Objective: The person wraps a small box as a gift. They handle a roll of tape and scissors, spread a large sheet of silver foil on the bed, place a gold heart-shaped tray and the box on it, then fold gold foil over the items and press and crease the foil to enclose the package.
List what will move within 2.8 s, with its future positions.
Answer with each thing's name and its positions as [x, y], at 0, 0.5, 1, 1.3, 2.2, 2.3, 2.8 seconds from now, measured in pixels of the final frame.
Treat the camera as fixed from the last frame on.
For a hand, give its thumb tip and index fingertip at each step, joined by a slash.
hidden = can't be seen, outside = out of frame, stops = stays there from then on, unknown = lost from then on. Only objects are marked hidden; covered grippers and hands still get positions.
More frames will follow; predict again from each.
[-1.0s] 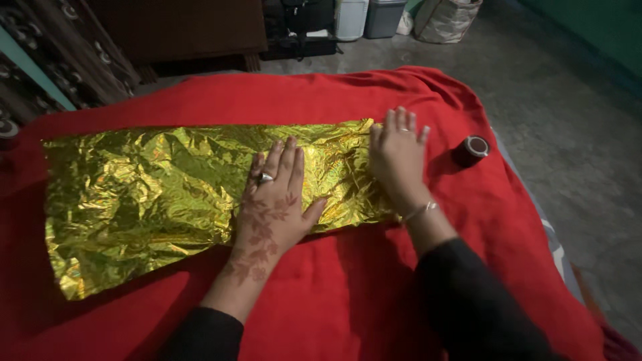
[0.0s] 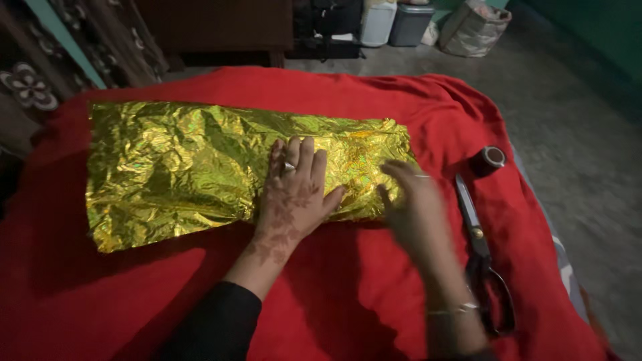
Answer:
gold foil sheet: [249, 170] [260, 173] [276, 172] [270, 169] [252, 174] stops
left hand: [340, 188]/[318, 150] [251, 168]/[231, 136] [201, 176]/[163, 145] [166, 163]/[122, 155] [283, 218]/[289, 160] [284, 228]/[294, 167] [275, 191]/[289, 169]
right hand: [381, 191]/[385, 168] [325, 176]/[337, 144] [344, 164]/[347, 145] [317, 196]/[337, 144] [295, 213]/[285, 177] [308, 221]/[301, 179] [315, 198]/[304, 188]

